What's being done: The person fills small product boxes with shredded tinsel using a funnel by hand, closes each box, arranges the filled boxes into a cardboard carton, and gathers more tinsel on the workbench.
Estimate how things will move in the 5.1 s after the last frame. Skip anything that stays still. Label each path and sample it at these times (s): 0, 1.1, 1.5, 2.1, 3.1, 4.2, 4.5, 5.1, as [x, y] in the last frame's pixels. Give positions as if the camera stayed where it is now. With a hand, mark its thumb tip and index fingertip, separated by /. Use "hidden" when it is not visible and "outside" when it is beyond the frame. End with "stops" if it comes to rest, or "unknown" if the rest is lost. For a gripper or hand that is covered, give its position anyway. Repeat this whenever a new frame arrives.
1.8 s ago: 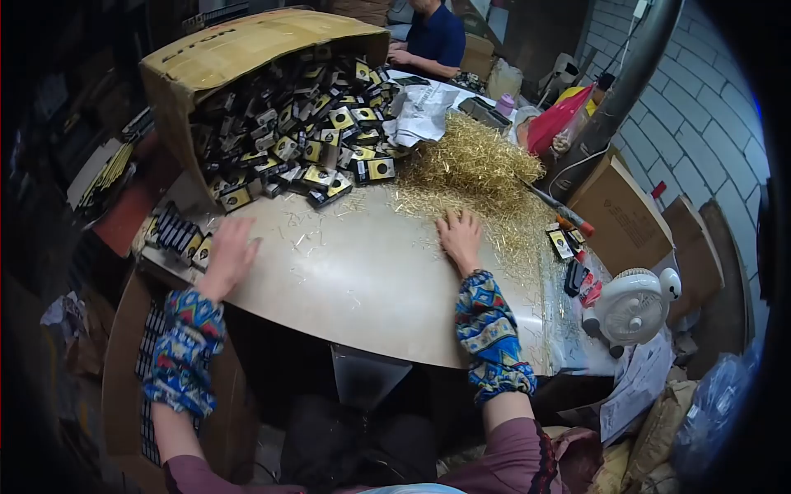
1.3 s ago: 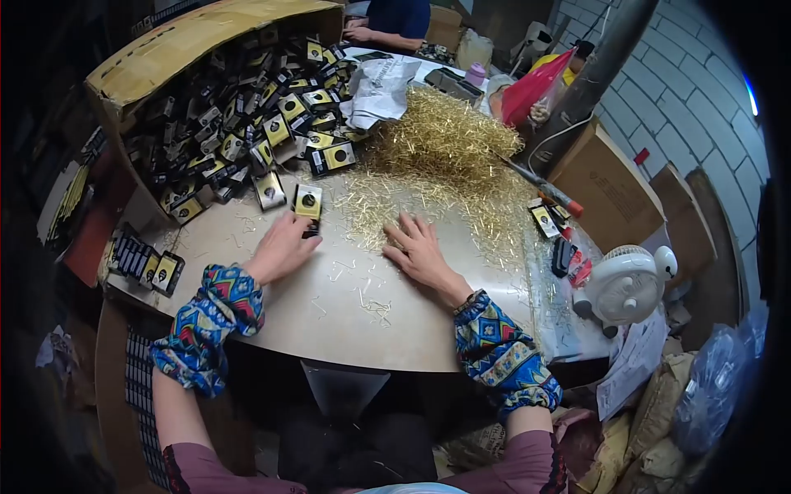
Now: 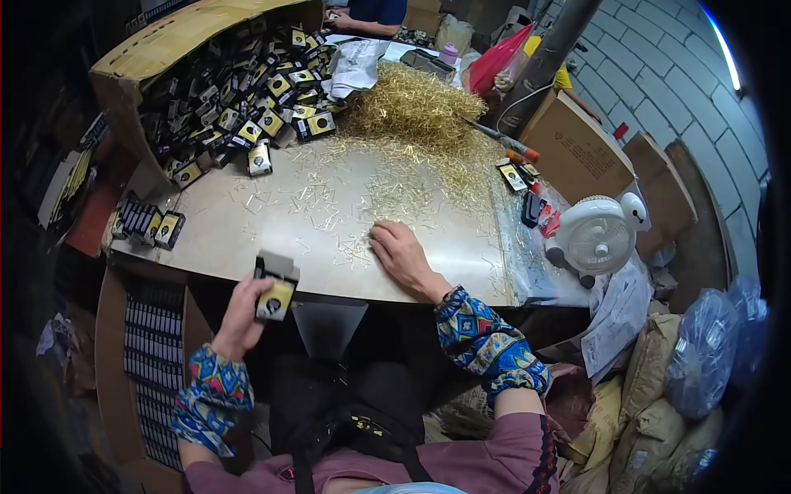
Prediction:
small black and yellow box: [276, 293] [321, 378] [320, 369] [314, 372] [301, 336] [304, 341] [296, 335] [308, 338]
loose gold tinsel strands: [377, 222] [329, 285] [334, 221] stops
left hand: [268, 277]/[277, 271] [320, 364]/[323, 353] [325, 371]/[323, 355] [322, 384]/[305, 359] [325, 349]/[294, 315] [328, 346]/[296, 315] [321, 342]/[281, 309] [330, 343]/[298, 317]
right hand: [375, 241]/[377, 227] [328, 313]/[318, 296] [328, 356]/[322, 347] [325, 375]/[316, 360] [322, 330]/[318, 317] [313, 350]/[304, 333] [325, 340]/[321, 321] [318, 339]/[317, 324]

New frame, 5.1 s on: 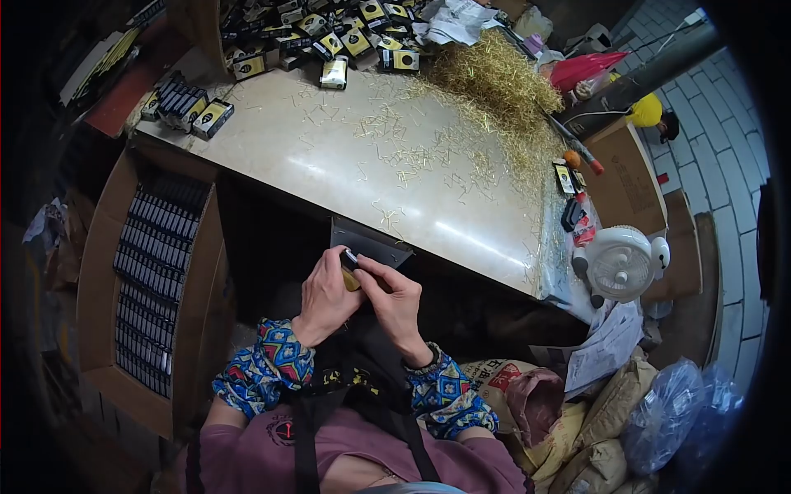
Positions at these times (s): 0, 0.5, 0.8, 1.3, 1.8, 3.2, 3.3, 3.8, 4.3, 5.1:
small black and yellow box: [350, 270] [346, 273] [345, 274] [224, 113] [201, 113] stops
small black and yellow box: [334, 72] [334, 72] [334, 72] [334, 72] [344, 69] [340, 309] [337, 312] [334, 308] [317, 291] [344, 272]
loose gold tinsel strands: [414, 157] [414, 157] [414, 157] [414, 157] [465, 150] [393, 175] [397, 172] [413, 174] stops
left hand: [366, 281]/[342, 245] [358, 281]/[339, 254] [362, 287]/[345, 254] [243, 115]/[220, 112] [351, 79]/[329, 69] [335, 302]/[341, 292] [335, 301]/[341, 290] [345, 324]/[329, 283] [339, 304]/[314, 271] [346, 294]/[335, 248]
right hand: [360, 274]/[362, 257] [356, 275]/[359, 265] [360, 279]/[356, 268] [352, 223]/[354, 191] [435, 160]/[451, 142] [385, 200]/[392, 178] [388, 192]/[396, 170] [350, 306]/[340, 285] [353, 291]/[349, 279] [365, 259]/[362, 243]

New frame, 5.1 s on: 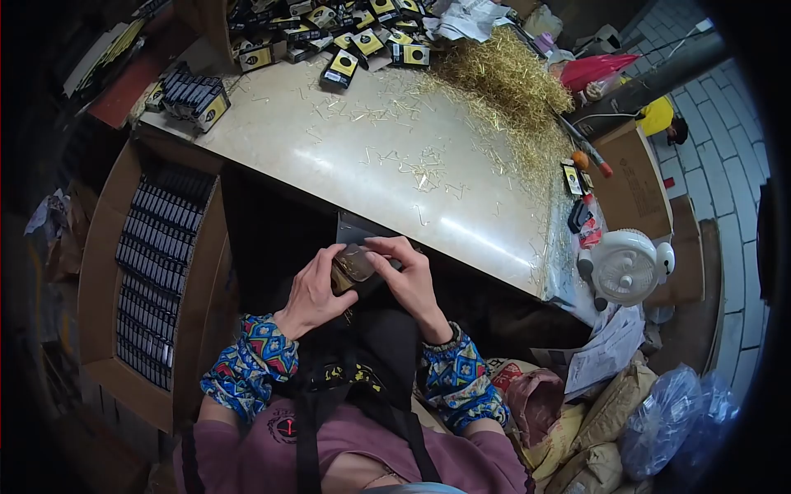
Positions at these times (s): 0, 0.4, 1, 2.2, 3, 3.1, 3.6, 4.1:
small black and yellow box: [350, 269] [353, 274] [348, 271] [355, 236] [273, 156] [265, 148] [232, 115] [232, 115]
small black and yellow box: [339, 70] [339, 70] [339, 70] [339, 70] [346, 67] [352, 71] [372, 91] [308, 300]
loose gold tinsel strands: [423, 169] [423, 169] [423, 169] [423, 169] [473, 138] [495, 158] [435, 159] [389, 178]
left hand: [351, 291]/[342, 244] [367, 284]/[350, 245] [358, 281]/[341, 249] [370, 252]/[343, 207] [324, 69]/[356, 55] [334, 74]/[360, 70] [375, 99]/[363, 100] [309, 284]/[312, 281]
right hand: [372, 256]/[369, 239] [364, 280]/[366, 262] [360, 272]/[361, 258] [374, 236]/[372, 221] [456, 140]/[466, 124] [480, 155]/[492, 143] [415, 174]/[428, 149] [381, 186]/[388, 163]

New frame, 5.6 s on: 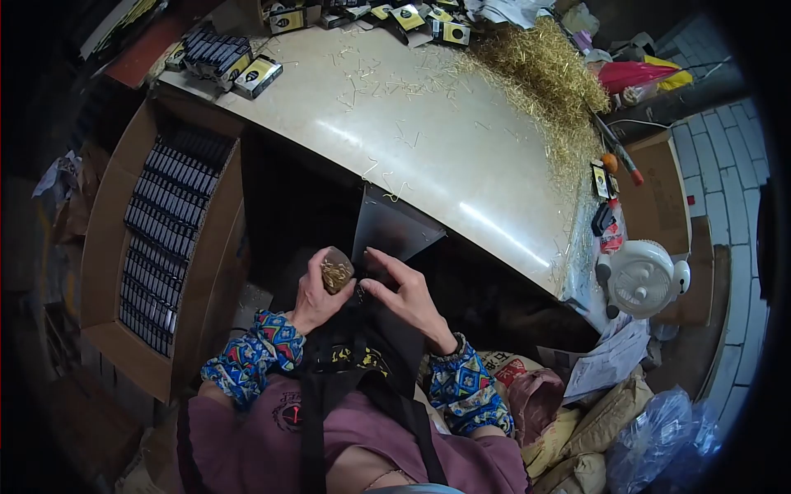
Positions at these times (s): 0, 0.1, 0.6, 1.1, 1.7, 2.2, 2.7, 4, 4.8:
small black and yellow box: [335, 273] [345, 270] [388, 245] [397, 243] [396, 250] [408, 254] [398, 255] [389, 254] [404, 244]
left hand: [352, 286]/[328, 247] [359, 282]/[337, 241] [374, 274]/[352, 215] [389, 260]/[377, 214] [394, 265]/[380, 225] [400, 272]/[390, 223] [397, 267]/[375, 220] [395, 271]/[385, 208] [401, 258]/[392, 202]
right hand: [366, 280]/[370, 249] [369, 274]/[372, 247] [424, 236]/[420, 228] [416, 242]/[416, 223] [403, 258]/[419, 226] [404, 262]/[417, 239] [419, 264]/[424, 245] [410, 247]/[408, 235] [424, 240]/[420, 227]

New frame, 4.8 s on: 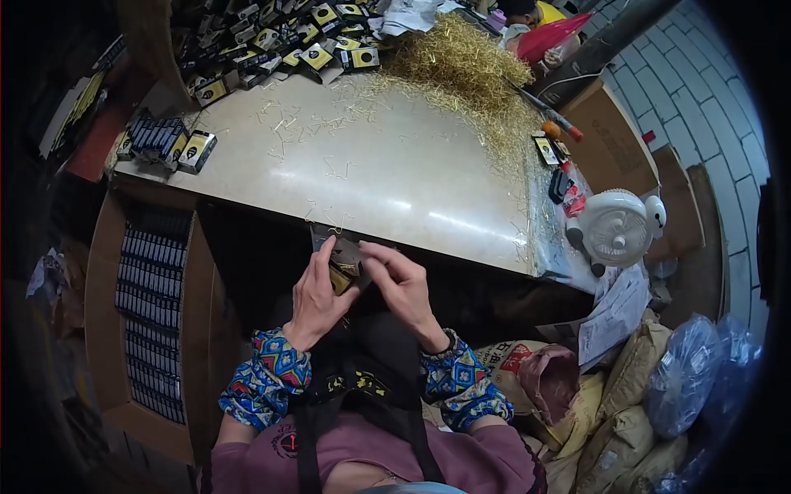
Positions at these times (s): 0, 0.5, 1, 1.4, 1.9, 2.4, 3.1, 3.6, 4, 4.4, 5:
small black and yellow box: [342, 269] [345, 277] [333, 277] [342, 281] [348, 276] [376, 247] [344, 272] [344, 277] [342, 281] [342, 265] [351, 214]
left hand: [357, 282]/[331, 235] [351, 288]/[335, 253] [345, 284]/[327, 260] [352, 291]/[335, 262] [354, 291]/[340, 247] [353, 298]/[323, 238] [361, 281]/[342, 237] [351, 286]/[342, 255] [358, 288]/[339, 262] [359, 276]/[342, 249] [342, 226]/[332, 199]
right hand: [369, 261]/[364, 249] [354, 270]/[354, 261] [340, 286]/[343, 273] [348, 282]/[350, 266] [355, 271]/[359, 253] [413, 235]/[403, 223] [367, 272]/[360, 263] [359, 275]/[358, 266] [361, 285]/[361, 275] [356, 282]/[357, 264] [362, 223]/[373, 184]

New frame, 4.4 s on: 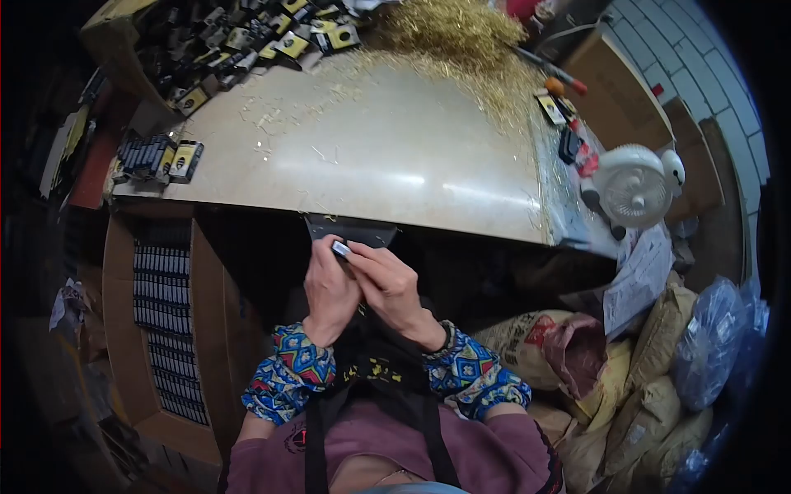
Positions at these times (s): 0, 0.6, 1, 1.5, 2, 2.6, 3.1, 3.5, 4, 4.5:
small black and yellow box: [341, 253] [344, 199] [183, 155] [170, 168] stops
small black and yellow box: [292, 47] [292, 47] [292, 47] [292, 47] [288, 48] [280, 279] [340, 310] [339, 299] [325, 318] [333, 266]
left hand: [359, 263]/[337, 237] [333, 214]/[321, 187] [186, 155]/[180, 164] [229, 115]/[226, 84] [277, 66]/[284, 40] [274, 266]/[278, 260] [340, 299]/[341, 287] [353, 312]/[329, 286] [338, 326]/[316, 296] [348, 287]/[309, 244]
right hand: [354, 270]/[352, 253] [354, 208]/[359, 166] [320, 201]/[315, 174] [337, 82]/[341, 72] [323, 107]/[322, 87] [316, 165]/[308, 145] [325, 259]/[322, 228] [349, 295]/[339, 285] [342, 307]/[333, 289] [353, 255]/[350, 246]

